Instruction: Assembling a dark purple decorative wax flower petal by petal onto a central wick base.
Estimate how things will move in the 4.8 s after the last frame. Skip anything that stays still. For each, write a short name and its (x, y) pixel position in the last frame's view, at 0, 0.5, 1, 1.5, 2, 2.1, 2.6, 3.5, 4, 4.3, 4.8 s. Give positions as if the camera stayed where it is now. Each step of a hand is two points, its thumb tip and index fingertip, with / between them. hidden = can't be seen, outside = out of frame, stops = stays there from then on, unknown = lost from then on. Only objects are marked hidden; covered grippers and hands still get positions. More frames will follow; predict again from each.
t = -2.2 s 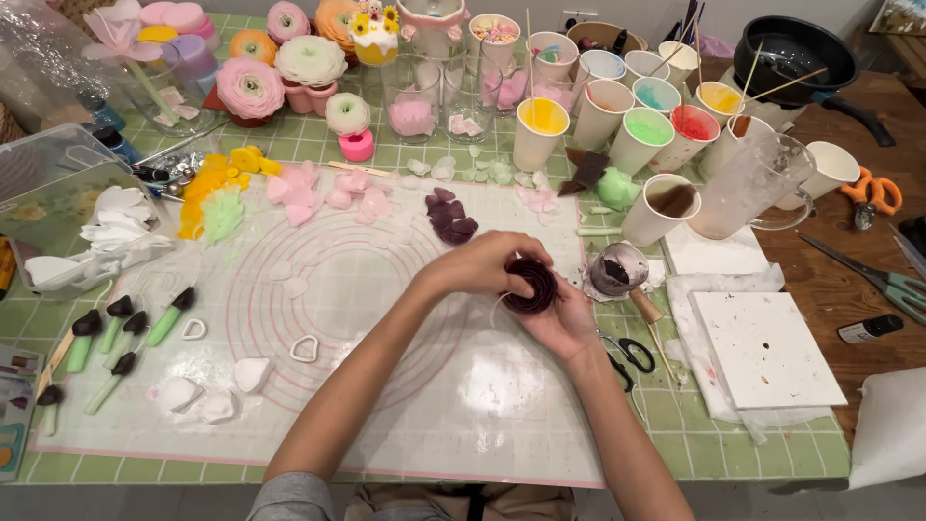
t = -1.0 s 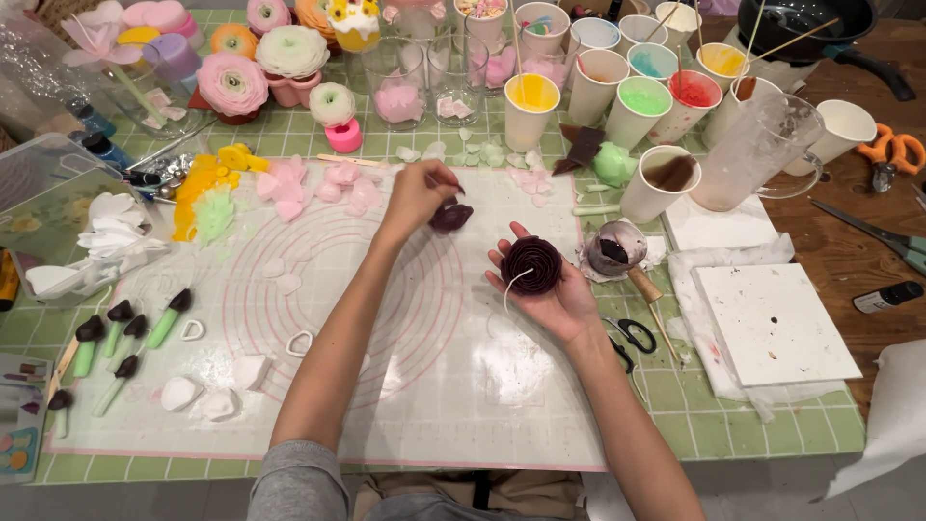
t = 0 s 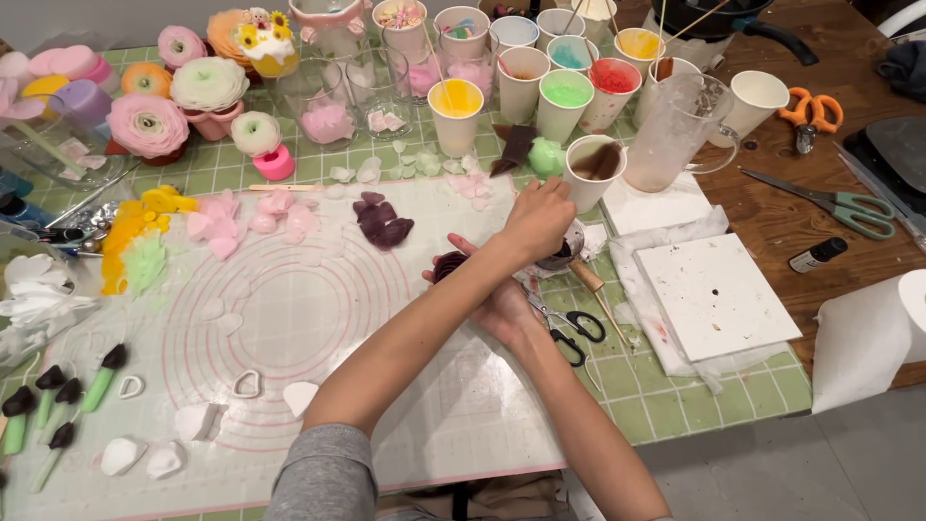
dark purple wax flower with wick: (453, 271) (463, 282) (466, 274) (469, 277) (467, 277) (467, 278) (464, 279) (473, 270) stops
left hand: (550, 227)/(557, 220) (542, 212)/(543, 203) (462, 251)/(467, 248) (460, 267)/(469, 261) (451, 267)/(465, 261) (450, 269)/(463, 262) (447, 267)/(459, 264) (478, 297)/(453, 222) (474, 301)/(467, 239) (479, 300)/(468, 236) (396, 243)/(400, 224)
right hand: (479, 244)/(450, 236) (487, 248)/(463, 240) (496, 236)/(465, 220) (483, 249)/(466, 220) (479, 253)/(473, 218) (477, 255)/(474, 219) (475, 255)/(472, 220) (491, 246)/(493, 207) (490, 245)/(485, 210) (493, 247)/(485, 213) (487, 249)/(475, 216)

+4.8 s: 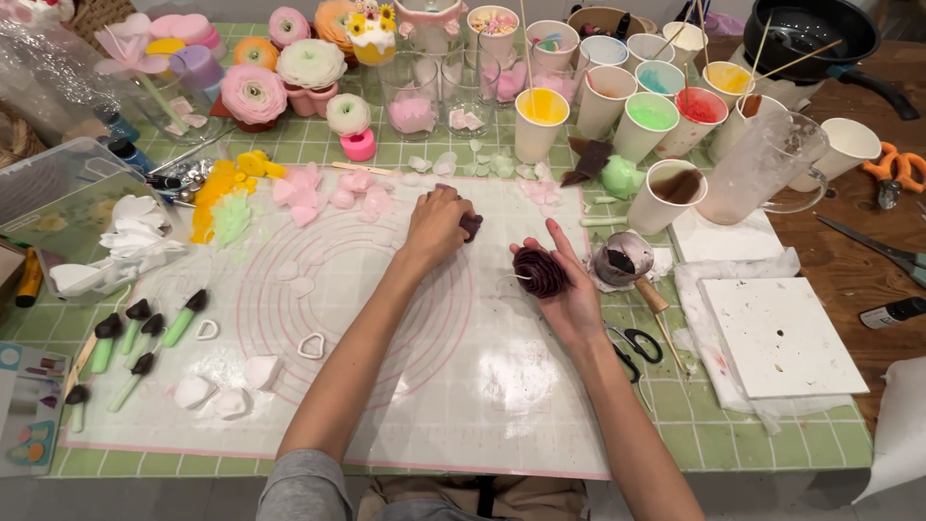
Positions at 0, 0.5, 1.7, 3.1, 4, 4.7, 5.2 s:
dark purple wax petal: hidden (549, 197) (620, 229) hidden hidden hidden hidden
left hand: (464, 236)/(470, 218) (545, 210)/(551, 201) (610, 218)/(617, 209) (528, 263)/(540, 263) (528, 255)/(535, 249) stops
right hand: (556, 253)/(547, 220) (550, 255)/(542, 223) (562, 254)/(536, 237) (549, 258)/(548, 220) stops

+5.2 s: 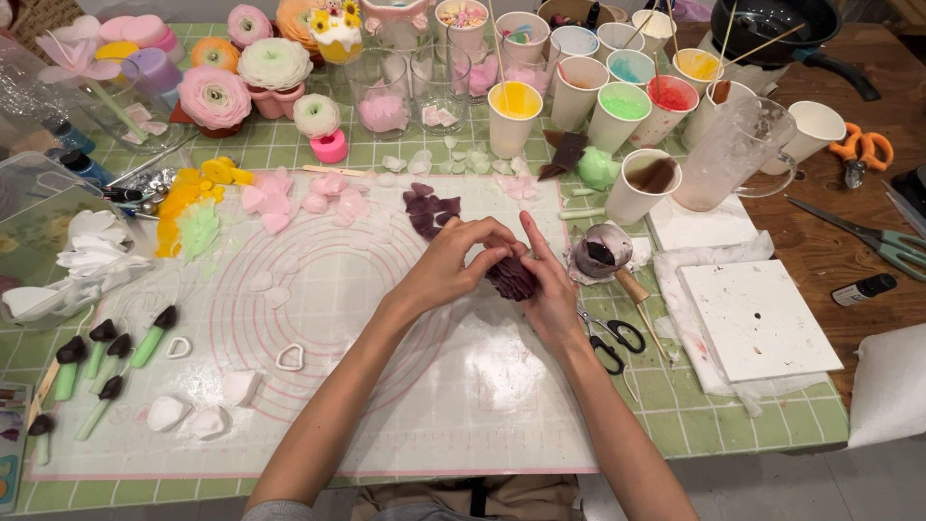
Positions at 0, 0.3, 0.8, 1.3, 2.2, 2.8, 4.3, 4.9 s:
dark purple wax petal: hidden hidden hidden hidden hidden hidden (608, 246) (609, 220)
left hand: (505, 254)/(510, 244) (513, 253)/(515, 242) (520, 246)/(522, 240) (513, 229)/(516, 225) (523, 301)/(529, 237) (416, 211)/(415, 203) (603, 242)/(602, 235) (596, 219)/(592, 210)
right hand: (527, 260)/(521, 214) (537, 251)/(522, 214) (557, 242)/(519, 215) (537, 247)/(527, 213) (545, 244)/(522, 217) (536, 248)/(518, 219) (534, 246)/(504, 232) (532, 252)/(509, 246)

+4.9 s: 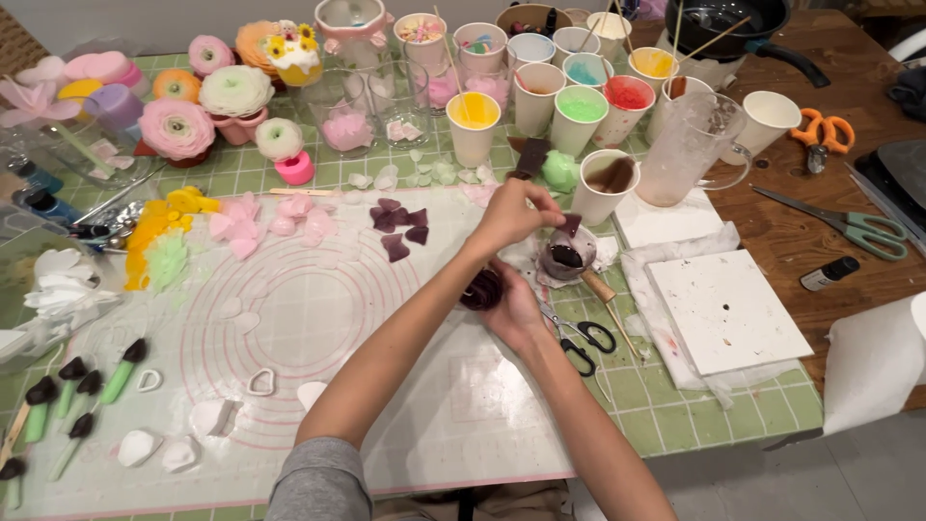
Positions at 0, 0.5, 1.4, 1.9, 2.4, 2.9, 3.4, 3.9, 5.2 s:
dark purple wax petal: (570, 223) (482, 251) hidden hidden hidden hidden hidden hidden hidden
left hand: (558, 222)/(553, 214) (470, 248)/(474, 240) (463, 275)/(471, 275) (455, 276)/(469, 277) (457, 277)/(472, 277) (461, 274)/(473, 266) (460, 271)/(472, 252) (492, 317)/(483, 229) (527, 211)/(521, 202)
right hand: (499, 259)/(477, 255) (507, 249)/(477, 233) (487, 266)/(475, 232) (491, 268)/(481, 231) (489, 271)/(480, 231) (487, 273)/(483, 230) (493, 269)/(483, 228) (508, 250)/(493, 223) (500, 257)/(470, 244)

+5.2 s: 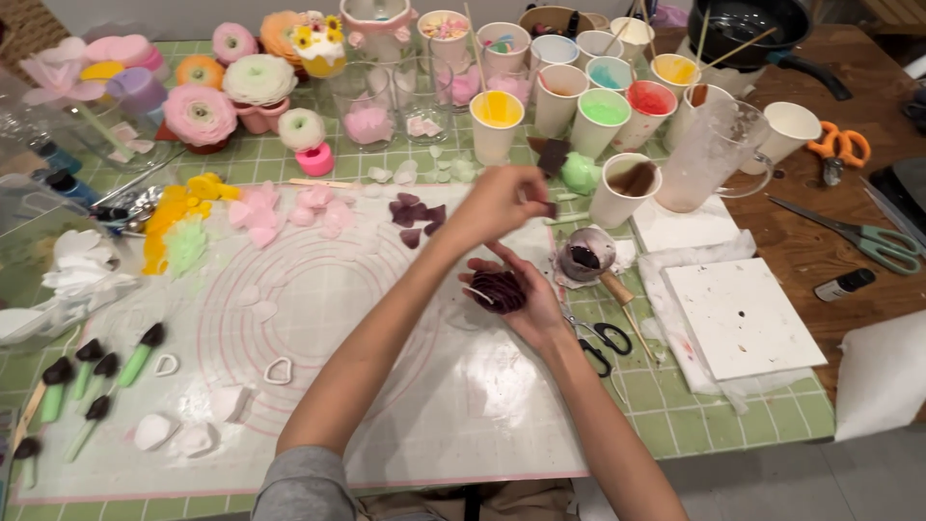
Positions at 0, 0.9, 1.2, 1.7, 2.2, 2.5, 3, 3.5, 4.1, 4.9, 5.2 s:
dark purple wax petal: (550, 211) (592, 245) (543, 217) hidden hidden hidden hidden hidden hidden hidden hidden
left hand: (546, 212)/(540, 202) (580, 237)/(586, 233) (530, 218)/(532, 212) (497, 271)/(500, 267) (491, 275)/(503, 274) (493, 282)/(507, 279) (491, 286)/(502, 281) (490, 288)/(501, 281) (490, 271)/(496, 248) (500, 302)/(491, 250) (493, 297)/(490, 265)
right hand: (516, 257)/(487, 242) (525, 250)/(486, 240) (535, 247)/(496, 236) (520, 255)/(493, 231) (511, 267)/(496, 230) (508, 267)/(498, 231) (508, 270)/(496, 233) (507, 266)/(496, 231) (509, 261)/(500, 227) (513, 266)/(508, 218) (504, 270)/(510, 218)

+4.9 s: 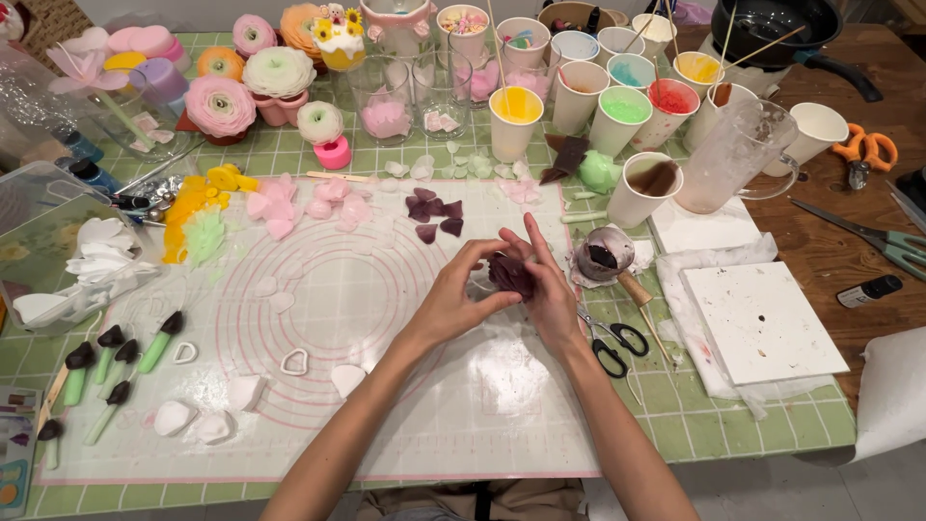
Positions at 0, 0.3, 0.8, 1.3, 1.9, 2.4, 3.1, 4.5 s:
left hand: (518, 301)/(509, 247) (511, 295)/(508, 262) (499, 280)/(497, 272) (502, 281)/(499, 271) (492, 279)/(485, 261) (503, 278)/(500, 270) (506, 275)/(506, 264) (510, 291)/(527, 272)
right hand: (531, 265)/(527, 215) (521, 268)/(528, 215) (522, 262)/(536, 214) (517, 266)/(532, 217) (529, 257)/(544, 214) (517, 262)/(532, 217) (517, 262)/(532, 218) (532, 257)/(548, 218)

